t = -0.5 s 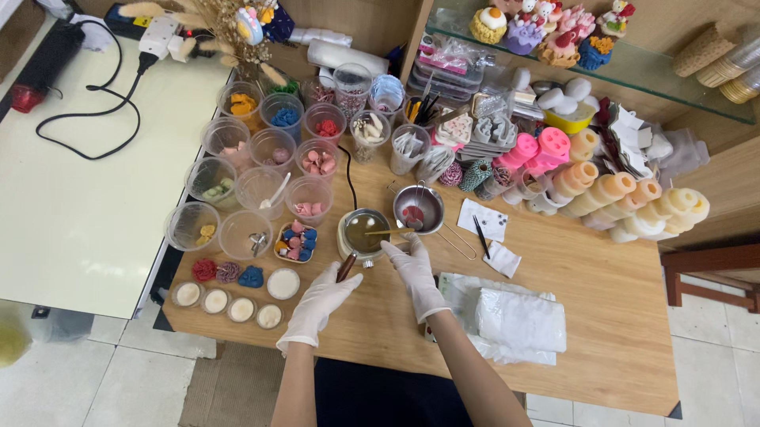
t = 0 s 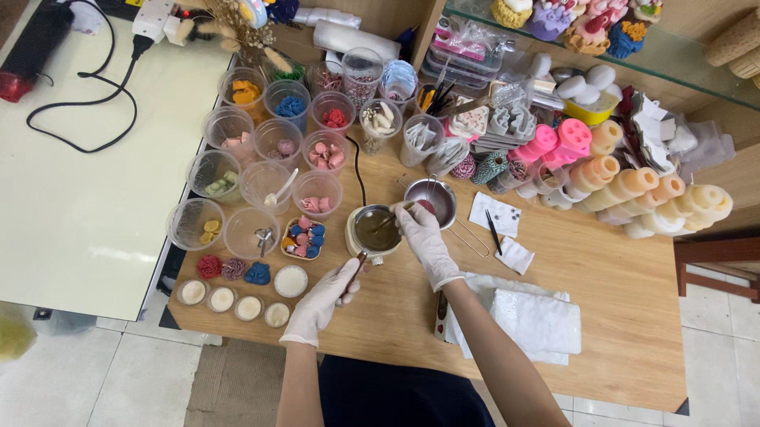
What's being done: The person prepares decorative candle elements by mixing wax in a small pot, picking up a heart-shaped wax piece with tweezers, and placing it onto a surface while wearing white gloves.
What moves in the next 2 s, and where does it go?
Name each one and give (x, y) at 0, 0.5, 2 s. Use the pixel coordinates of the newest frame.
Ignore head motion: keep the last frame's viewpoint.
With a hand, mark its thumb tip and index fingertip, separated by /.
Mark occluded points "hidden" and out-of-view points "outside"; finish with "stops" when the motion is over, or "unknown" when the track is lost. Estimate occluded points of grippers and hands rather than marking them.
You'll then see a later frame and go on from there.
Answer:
thin wooden stirring stick: (387, 222) (405, 225) (388, 226)
left hand: (356, 264)/(368, 273) (353, 260)/(355, 279) (350, 258)/(352, 278)

